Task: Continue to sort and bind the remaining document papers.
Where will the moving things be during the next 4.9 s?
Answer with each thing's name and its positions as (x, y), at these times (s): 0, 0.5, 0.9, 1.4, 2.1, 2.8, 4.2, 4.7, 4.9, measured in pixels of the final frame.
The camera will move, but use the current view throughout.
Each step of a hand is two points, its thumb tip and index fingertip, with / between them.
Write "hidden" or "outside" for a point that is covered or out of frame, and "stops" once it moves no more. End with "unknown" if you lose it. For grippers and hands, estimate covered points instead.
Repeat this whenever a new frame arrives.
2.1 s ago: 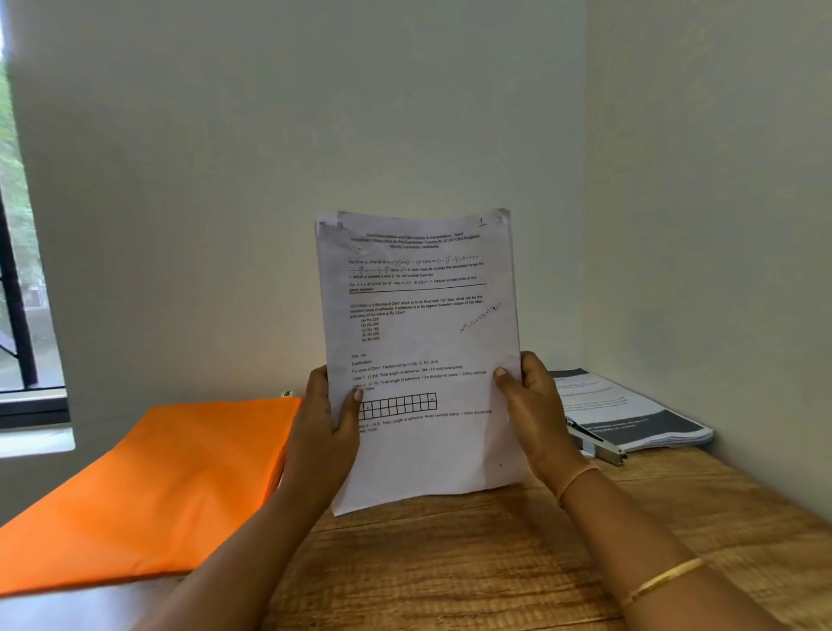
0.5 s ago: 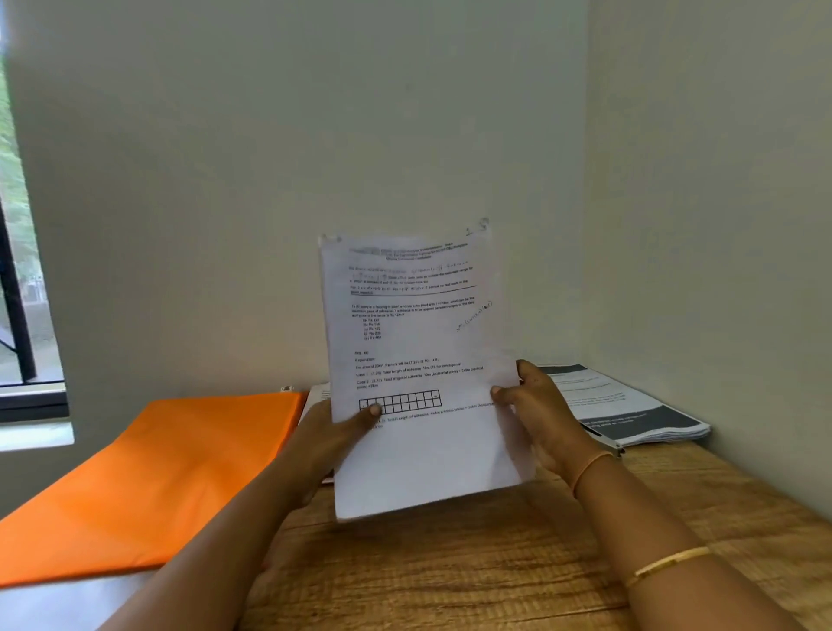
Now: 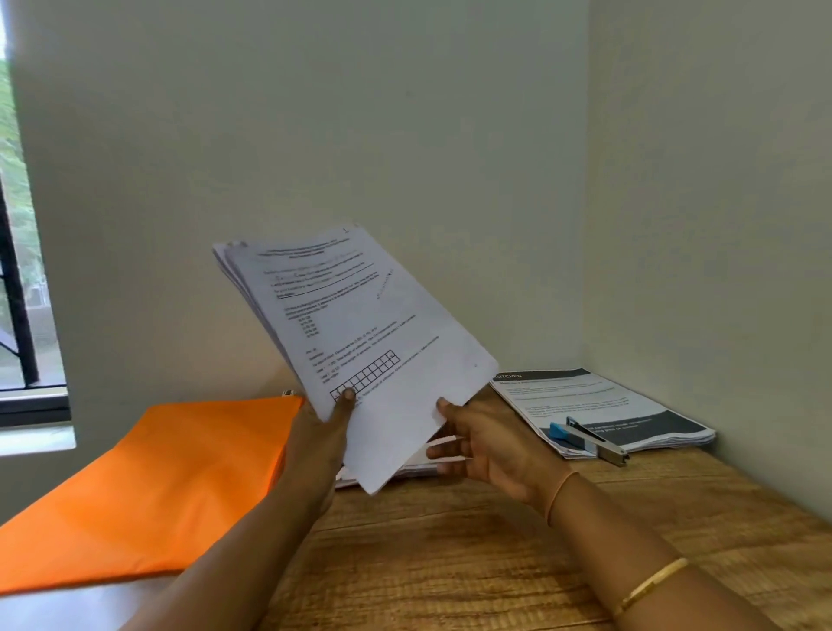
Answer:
white printed worksheet stack with grid diagram: (364, 349) (431, 366) (451, 390) (452, 387) (451, 381) (403, 379) (444, 360) (397, 399) (390, 385)
left hand: (350, 388)/(345, 378) (329, 387)/(318, 367) (391, 471)/(387, 426) (390, 464)/(382, 423) (371, 446)/(373, 421) (340, 443)/(345, 437) (377, 420)/(360, 397) (358, 436)/(348, 418) (358, 423)/(337, 407)
right hand: (439, 401)/(431, 412) (542, 382)/(528, 377) (581, 375)/(567, 369) (577, 372)/(564, 369) (584, 369)/(568, 367) (534, 382)/(553, 375) (522, 389)/(506, 379) (508, 409)/(504, 420) (449, 420)/(436, 427)

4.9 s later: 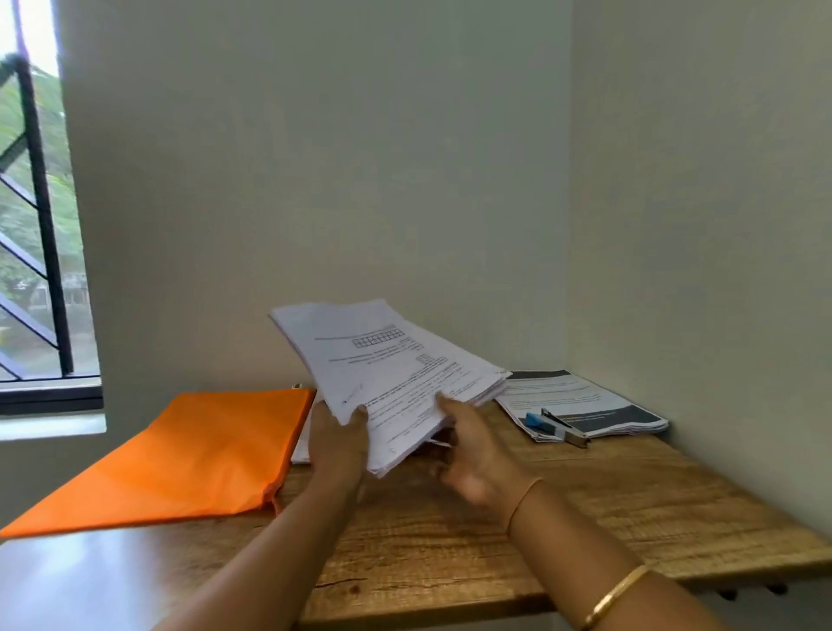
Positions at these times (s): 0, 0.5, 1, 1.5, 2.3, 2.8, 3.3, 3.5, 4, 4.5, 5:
white printed worksheet stack with grid diagram: (387, 373) (427, 361) (436, 393) (417, 397) (421, 355) (418, 358) (409, 368) (426, 373) (444, 411) (389, 424) (425, 319)
left hand: (360, 404)/(342, 392) (318, 390)/(310, 374) (343, 464)/(337, 436) (347, 412)/(345, 406) (342, 403)/(337, 386) (356, 420)/(349, 396) (325, 366)/(300, 346) (320, 354)/(299, 337) (337, 417)/(346, 402) (345, 413)/(341, 400) (379, 331)/(394, 315)
right hand: (435, 401)/(424, 407) (507, 391)/(499, 372) (529, 409)/(519, 394) (515, 391)/(507, 381) (479, 381)/(469, 363) (483, 392)/(476, 376) (502, 345)/(495, 359) (510, 330)/(501, 341) (506, 352)/(505, 343) (495, 428)/(501, 429) (461, 395)/(459, 403)

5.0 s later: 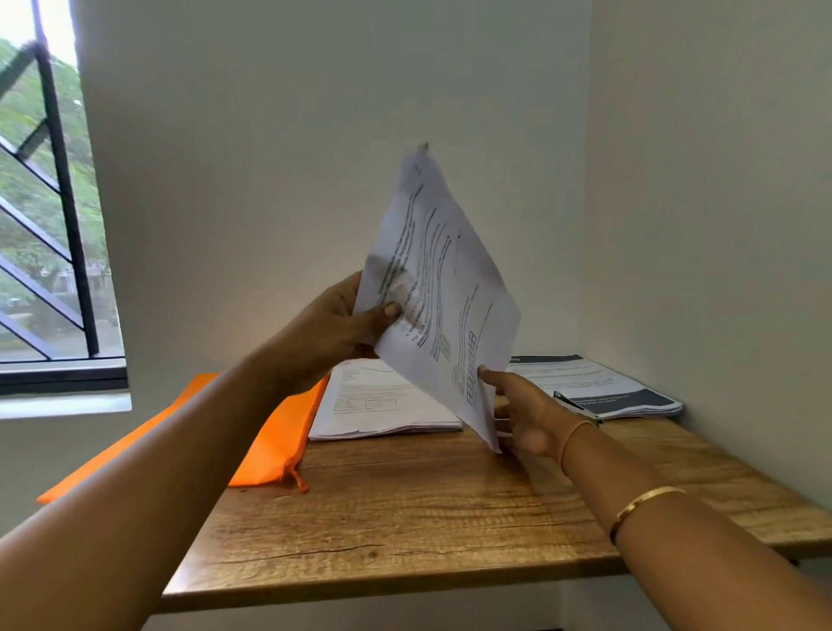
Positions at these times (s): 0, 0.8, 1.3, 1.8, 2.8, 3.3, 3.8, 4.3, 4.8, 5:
white printed worksheet stack with grid diagram: (439, 299) (436, 369) (433, 356) (403, 382) (415, 387) (417, 376) (423, 382) (427, 381) stops
metal stapler with blue tip: (578, 410) (578, 410) (578, 410) (578, 410) (500, 361) (423, 408) (412, 419) (418, 410) (411, 406) (410, 406)
left hand: (396, 308)/(410, 293) (342, 432)/(346, 421) (345, 397)/(346, 397) (347, 397)/(343, 394) (372, 405)/(368, 399) (375, 395)/(375, 388) (378, 386)/(375, 382) (381, 384)/(376, 378) stops
right hand: (474, 375)/(472, 383) (538, 389)/(534, 375) (535, 367)/(530, 364) (525, 345)/(511, 358) (492, 367)/(496, 351) (412, 389)/(401, 394) (396, 400)/(388, 415) (404, 388)/(394, 404) (399, 389)/(388, 397) (398, 387)/(388, 395)

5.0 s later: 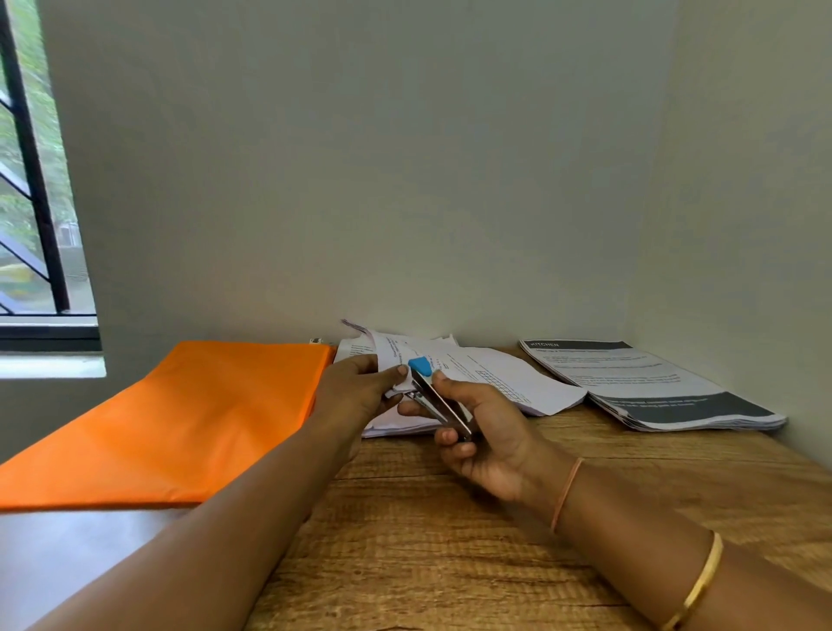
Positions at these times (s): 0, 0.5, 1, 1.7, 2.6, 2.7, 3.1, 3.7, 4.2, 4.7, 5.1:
white printed worksheet stack with grid diagram: (468, 371) (468, 370) (468, 368) (472, 367) (473, 368) (471, 370) (453, 374) (430, 375) (391, 338) (404, 397) (421, 406)
metal stapler with blue tip: (439, 399) (432, 411) (439, 408) (446, 415) (441, 419) (440, 414) (482, 435) (591, 438) hidden hidden hidden
left hand: (404, 367)/(397, 356) (411, 372)/(409, 363) (414, 370)/(414, 364) (440, 361)/(431, 370) (434, 365)/(430, 380) (426, 349)/(430, 373) (392, 396)/(382, 384) (317, 346)/(283, 356) (318, 356)/(243, 286) (298, 336)/(266, 296) (314, 339)/(271, 278)
right hand: (431, 379)/(416, 387) (420, 387)/(407, 396) (428, 383)/(414, 396) (430, 380)/(422, 393) (426, 386)/(415, 399) (423, 387)/(408, 403) (455, 423)/(454, 437) (556, 423)/(570, 419) (544, 375)/(544, 364) (482, 374)/(510, 330) (490, 376)/(486, 376)

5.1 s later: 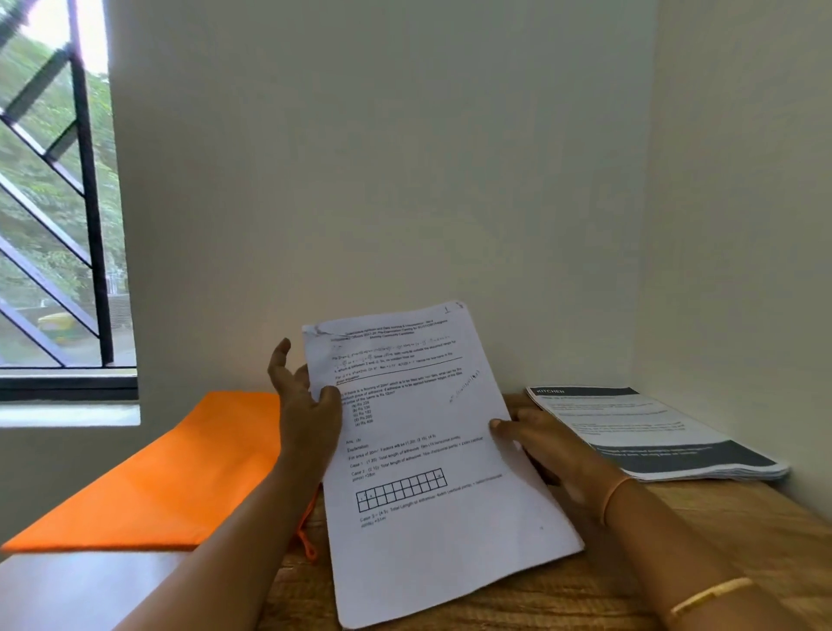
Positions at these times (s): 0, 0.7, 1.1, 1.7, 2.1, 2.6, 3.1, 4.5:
white printed worksheet stack with grid diagram: (422, 455) (441, 429) (415, 428) (415, 433) (416, 432) (413, 427) (443, 431) (443, 431)
paper stack with dark-banded KITCHEN page: (643, 433) (643, 433) (643, 433) (643, 433) (643, 433) (643, 433) (643, 433) (610, 412)
left hand: (327, 393)/(291, 340) (375, 447)/(367, 433) (357, 433)/(349, 403) (370, 450)/(356, 435) (431, 480)/(383, 432) (407, 477)/(374, 437) (401, 456)/(403, 408) (434, 423)/(437, 402)
right hand: (487, 427)/(485, 426) (507, 430)/(504, 436) (481, 432)/(476, 410) (474, 446)/(477, 444) (437, 466)/(466, 439) (447, 455)/(460, 429) (629, 423)/(635, 418) (631, 415)/(614, 396)

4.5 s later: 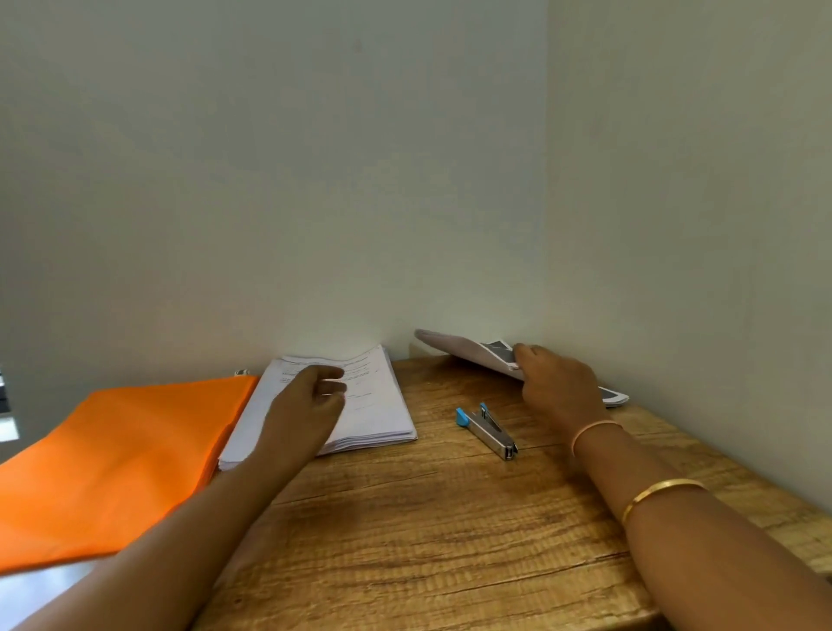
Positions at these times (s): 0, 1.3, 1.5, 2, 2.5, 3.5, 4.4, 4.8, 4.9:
metal stapler with blue tip: (486, 431) (486, 431) (486, 431) (486, 431) (486, 431) (512, 407) (562, 409) stops
paper stack with dark-banded KITCHEN page: (514, 362) (536, 318) (539, 257) (440, 332) (321, 342) (316, 347) (347, 341) (357, 352) (358, 345)
left hand: (339, 394)/(342, 371) (507, 333)/(501, 306) (495, 311)/(488, 287) (382, 335)/(382, 329) (282, 380)/(287, 379) (262, 379)/(250, 355) (296, 375)/(281, 347) (293, 363)/(287, 348) (277, 354)/(289, 349)
right hand: (531, 362)/(517, 346) (528, 360)/(523, 349) (522, 370)/(515, 342) (510, 385)/(497, 335) (521, 384)/(492, 331) (515, 410)/(510, 396) (414, 362)/(411, 362) (429, 354)/(420, 358) (435, 348)/(423, 356)

